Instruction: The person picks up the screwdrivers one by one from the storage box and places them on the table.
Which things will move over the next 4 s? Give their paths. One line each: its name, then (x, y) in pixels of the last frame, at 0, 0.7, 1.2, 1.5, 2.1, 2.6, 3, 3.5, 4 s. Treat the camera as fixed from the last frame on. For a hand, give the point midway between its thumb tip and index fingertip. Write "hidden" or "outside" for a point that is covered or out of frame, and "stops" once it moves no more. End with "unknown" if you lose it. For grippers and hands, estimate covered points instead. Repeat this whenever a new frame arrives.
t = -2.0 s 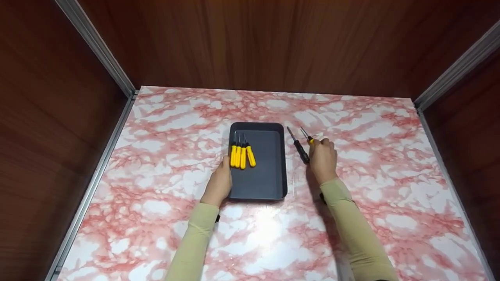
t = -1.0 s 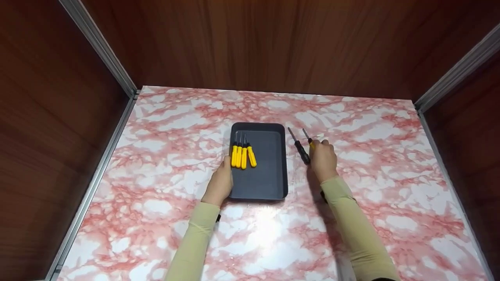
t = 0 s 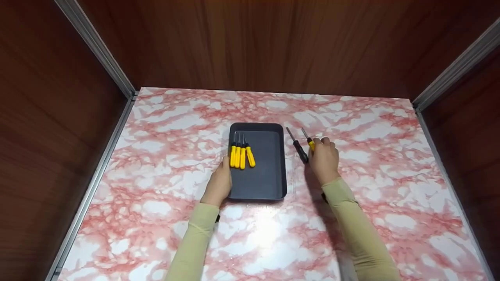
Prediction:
right hand: (316, 141) (306, 137) (297, 137) (291, 138) (278, 140) (270, 144) (266, 146) (259, 147) (256, 143)

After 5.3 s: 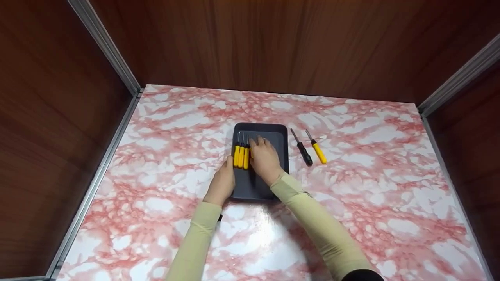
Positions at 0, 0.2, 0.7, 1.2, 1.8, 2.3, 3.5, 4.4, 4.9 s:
yellow-handled screwdriver: hidden hidden (254, 149) (255, 148) (258, 148) (260, 148) (263, 148) (268, 145) (275, 145)
right hand: (255, 145) (256, 147) (258, 150) (258, 148) (261, 148) (261, 148) (264, 147) (273, 145) (280, 145)

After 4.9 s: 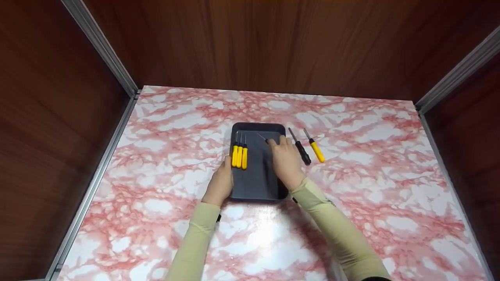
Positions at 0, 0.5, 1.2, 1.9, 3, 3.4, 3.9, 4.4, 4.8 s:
yellow-handled screwdriver: (273, 144) (282, 145) (290, 144) (303, 148) (325, 145) (328, 143) stops
right hand: (278, 144) (286, 144) (300, 144) (308, 150) (330, 149) (333, 147) (335, 143) stops

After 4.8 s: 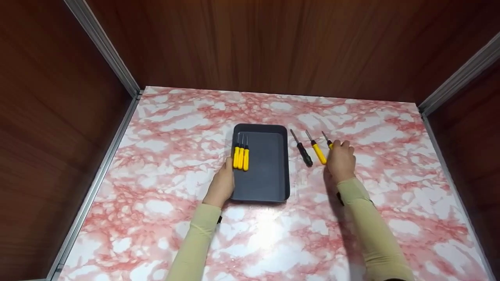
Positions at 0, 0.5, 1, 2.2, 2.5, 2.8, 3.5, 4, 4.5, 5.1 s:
right hand: (338, 145) (337, 143) (337, 142) (332, 141) (327, 139) (322, 140) (311, 141) (301, 142) (288, 144) (276, 144)

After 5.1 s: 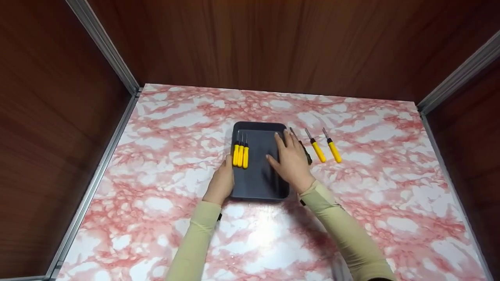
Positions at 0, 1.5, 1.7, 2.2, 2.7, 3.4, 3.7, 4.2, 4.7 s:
right hand: (276, 142) (254, 137) (251, 139) (247, 145) (247, 150) (250, 156) (250, 156) (249, 159) (255, 155)

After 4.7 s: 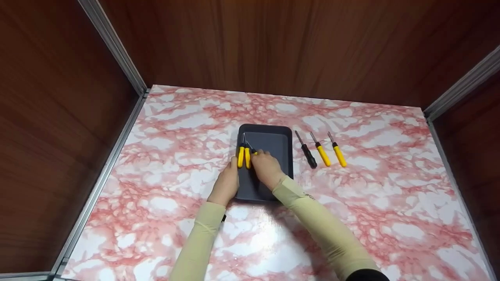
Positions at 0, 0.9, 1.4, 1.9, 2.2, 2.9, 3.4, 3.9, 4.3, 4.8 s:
yellow-handled screwdriver: (257, 155) (261, 155) (263, 155) (264, 155) (266, 155) (273, 153) (276, 155) (280, 156) (283, 158) (291, 161)
right hand: (260, 157) (262, 152) (265, 152) (267, 152) (268, 153) (277, 152) (280, 153) (285, 154) (289, 157) (297, 159)

